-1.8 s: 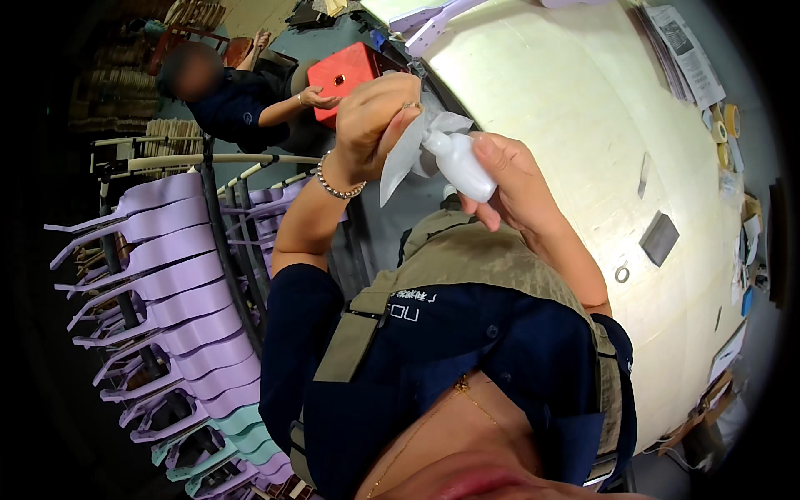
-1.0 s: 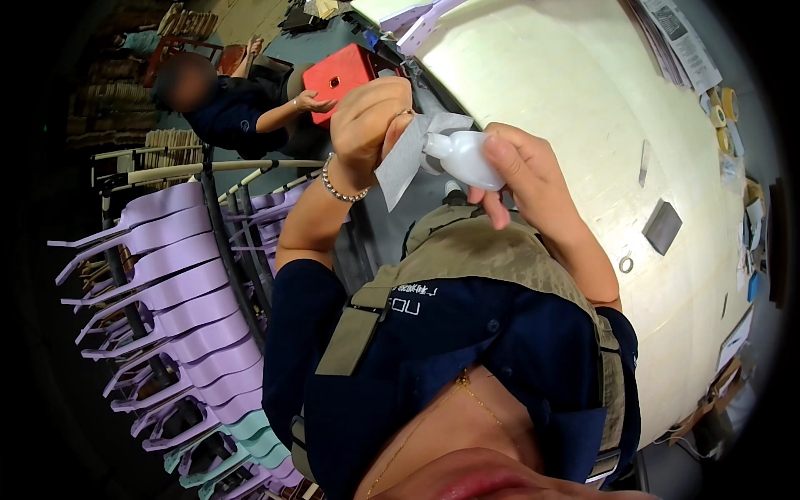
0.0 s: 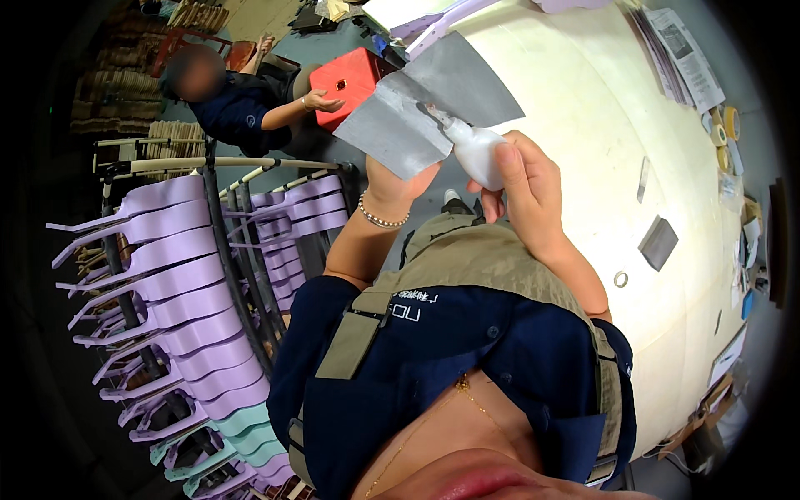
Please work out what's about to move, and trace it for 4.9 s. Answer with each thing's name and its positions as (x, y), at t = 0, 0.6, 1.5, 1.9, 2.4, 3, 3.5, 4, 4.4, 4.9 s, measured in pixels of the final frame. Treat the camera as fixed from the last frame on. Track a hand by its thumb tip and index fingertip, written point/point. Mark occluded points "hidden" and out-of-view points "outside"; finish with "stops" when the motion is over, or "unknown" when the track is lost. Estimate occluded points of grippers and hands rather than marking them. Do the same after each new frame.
small white glue bottle: (478, 152) (463, 171) (466, 147) (462, 131) (368, 121) (298, 188) (344, 152) (377, 151) (398, 148) (395, 142)
folded grey sandpaper sheet: (428, 105) (432, 129) (409, 92) (423, 76) (332, 76) (268, 160) (327, 121) (362, 109) (377, 96) (361, 104)
left hand: (376, 118)/(406, 84) (411, 132)/(421, 95) (367, 98)/(407, 66) (392, 91)/(408, 65) (303, 109)/(318, 89) (253, 193)/(261, 173) (298, 146)/(299, 135) (327, 127)/(326, 115) (346, 114)/(350, 115) (327, 97)/(357, 99)
right hand: (503, 142)/(478, 160) (468, 168)/(457, 172) (486, 143)/(451, 153) (466, 137)/(458, 114) (376, 149)/(365, 106) (303, 192)/(288, 176) (349, 158)/(347, 144) (380, 139)/(371, 143) (407, 126)/(396, 147) (411, 130)/(403, 141)

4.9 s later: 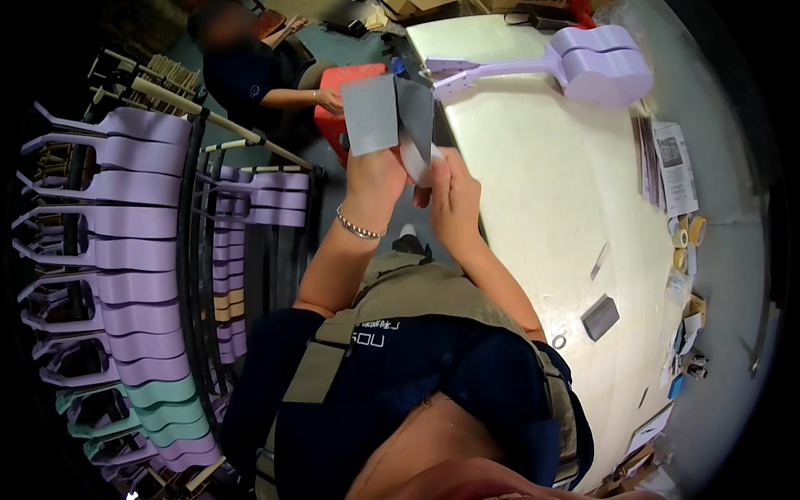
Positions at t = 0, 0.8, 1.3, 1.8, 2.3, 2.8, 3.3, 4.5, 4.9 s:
small white glue bottle: (415, 162) (437, 168) (530, 217) (513, 215) (483, 208) (412, 114) (366, 70) (388, 57) (387, 56)
folded grey sandpaper sheet: (391, 116) (384, 84) (509, 129) stops
thin metal knife blade: (600, 260) (600, 260) (600, 260) (600, 260) (546, 195) (440, 105) (379, 54) (395, 35) (395, 40)
left hand: (375, 96)/(399, 111) (368, 85)/(400, 80) (514, 153)/(520, 170) (515, 217)/(525, 209) (490, 200)/(496, 197) (425, 118)/(430, 110) (381, 65)/(384, 72) (403, 51)/(404, 58) (399, 53)/(400, 59)
right hand: (437, 157)/(420, 164) (464, 154)/(432, 177) (544, 225)/(521, 218) (592, 265)/(590, 249) (594, 249)/(600, 248) (443, 120)/(452, 111) (392, 69)/(398, 79) (410, 47)/(406, 61) (409, 48)/(409, 66)

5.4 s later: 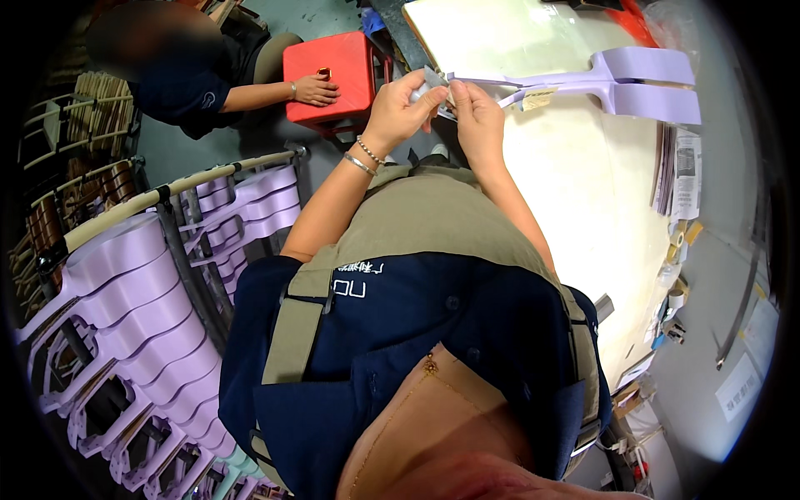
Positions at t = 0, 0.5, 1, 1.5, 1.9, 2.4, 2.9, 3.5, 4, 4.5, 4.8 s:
small white glue bottle: (421, 95) (412, 94) (408, 95) (403, 83) (411, 76) (415, 68) (415, 58) (413, 70) (403, 83) (410, 55) (411, 45)
thin metal knife blade: (435, 81) (427, 76) (421, 79) (416, 69) (421, 59) (424, 50) (425, 41) (439, 57) (429, 65) (418, 29) (416, 24)
left hand: (444, 91)/(440, 96) (437, 93)/(435, 92) (430, 94)/(425, 95) (425, 82)/(423, 85) (434, 71)/(430, 78) (438, 59)/(432, 69) (439, 52)/(434, 58) (435, 73)/(431, 58) (408, 75)/(414, 65) (407, 35)/(416, 39) (405, 24)/(415, 36)
right hand: (455, 83)/(449, 100) (445, 81)/(440, 98) (440, 89)/(433, 100) (434, 77)/(424, 89) (438, 69)/(428, 76) (445, 59)/(429, 65) (444, 51)/(433, 62) (456, 52)/(453, 75) (425, 74)/(436, 76) (422, 34)/(444, 32) (419, 31)/(440, 28)

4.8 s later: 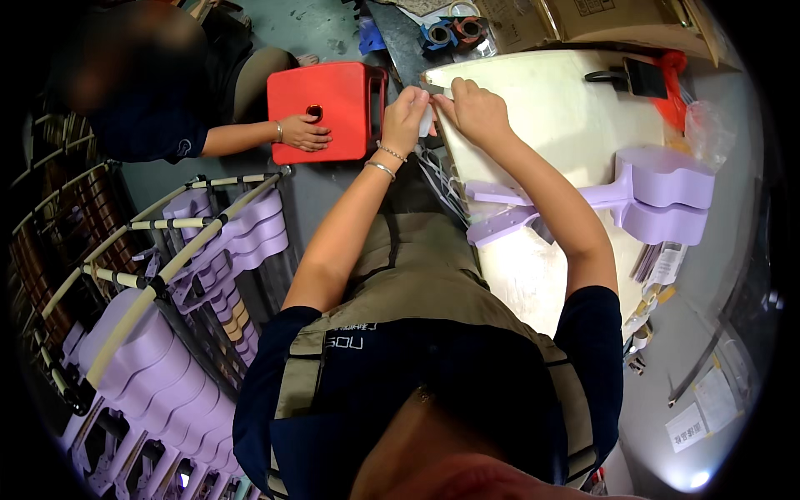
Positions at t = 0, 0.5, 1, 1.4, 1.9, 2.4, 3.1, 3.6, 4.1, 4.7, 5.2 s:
small white glue bottle: (426, 119) (429, 110) (434, 111) (434, 99) (431, 120) (421, 113) (425, 117) (427, 121) (406, 163) (399, 166) (416, 201)
thin metal knife blade: (435, 89) (434, 85) (435, 88) (434, 83) (441, 97) (437, 91) (436, 86) (435, 87) (442, 144) (417, 164) (445, 197)
left hand: (423, 92)/(431, 103) (420, 87)/(428, 97) (423, 86)/(430, 101) (426, 84)/(428, 97) (427, 94)/(433, 107) (424, 82)/(429, 114) (427, 85)/(437, 110) (430, 86)/(436, 103) (431, 149)/(441, 145) (410, 178)/(415, 171) (442, 225)/(445, 201)
right hand: (438, 98)/(463, 95) (432, 95)/(461, 101) (433, 96)/(459, 105) (431, 90)/(458, 104) (436, 107)/(460, 122) (433, 99)/(459, 114) (432, 92)/(453, 114) (434, 95)/(453, 114) (433, 151)/(436, 161) (428, 181)/(417, 198) (452, 226)/(430, 247)

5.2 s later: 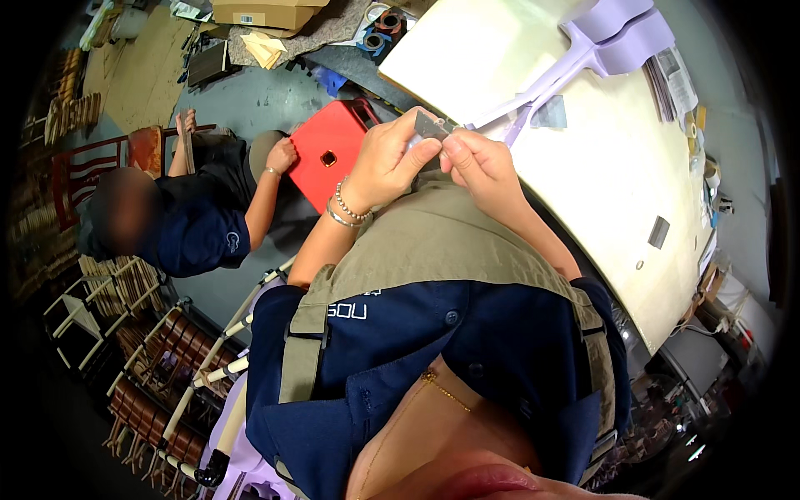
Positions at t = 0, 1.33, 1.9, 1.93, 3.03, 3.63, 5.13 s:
small white glue bottle: (415, 144) (431, 132) (434, 135) (435, 136) (441, 153) (440, 152) (435, 146)
thin metal knife blade: (431, 127) (445, 111) (479, 118) (476, 122) (458, 147) (453, 136) (449, 132)
left hand: (440, 145)/(437, 133) (458, 131)/(450, 123) (440, 133)/(440, 117) (439, 135)/(440, 118) (470, 169)/(449, 139) (472, 156)/(455, 147) (466, 150)/(441, 141)
right hand: (449, 142)/(450, 172) (466, 116)/(455, 147) (493, 119)/(489, 156) (489, 124)/(487, 159) (473, 146)/(474, 171) (469, 142)/(465, 162) (467, 133)/(463, 164)

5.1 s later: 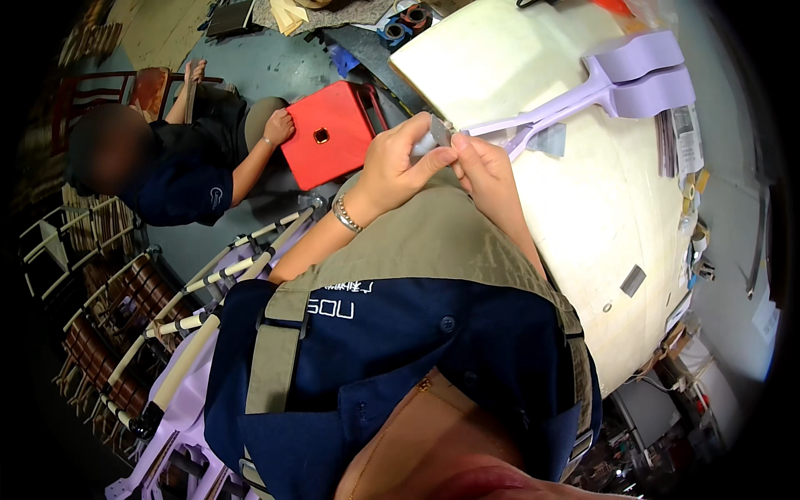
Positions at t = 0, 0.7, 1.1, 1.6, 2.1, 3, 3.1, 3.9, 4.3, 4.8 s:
small white glue bottle: (424, 142) (428, 149) (430, 141) (431, 140) (429, 150) (449, 144) (448, 143) (446, 152) (447, 151) (455, 130)
thin metal knife blade: (440, 131) (446, 131) (447, 123) (454, 131) (448, 132) (460, 107) (460, 106) (462, 115) (464, 113) (463, 83)
left hand: (453, 153)/(430, 140) (458, 151)/(451, 146) (459, 139)/(454, 145) (460, 144)/(457, 146) (461, 156)/(458, 144) (463, 120)/(456, 121) (465, 120)/(456, 120) (455, 131)/(455, 118) (455, 128)/(455, 120) (461, 99)/(465, 102)
right hand: (458, 136)/(447, 166) (461, 143)/(453, 157) (463, 136)/(454, 148) (472, 122)/(452, 155) (468, 139)/(457, 166) (473, 118)/(464, 131) (474, 115)/(464, 130) (460, 135)/(478, 115) (460, 126)/(481, 128) (459, 83)/(486, 97)

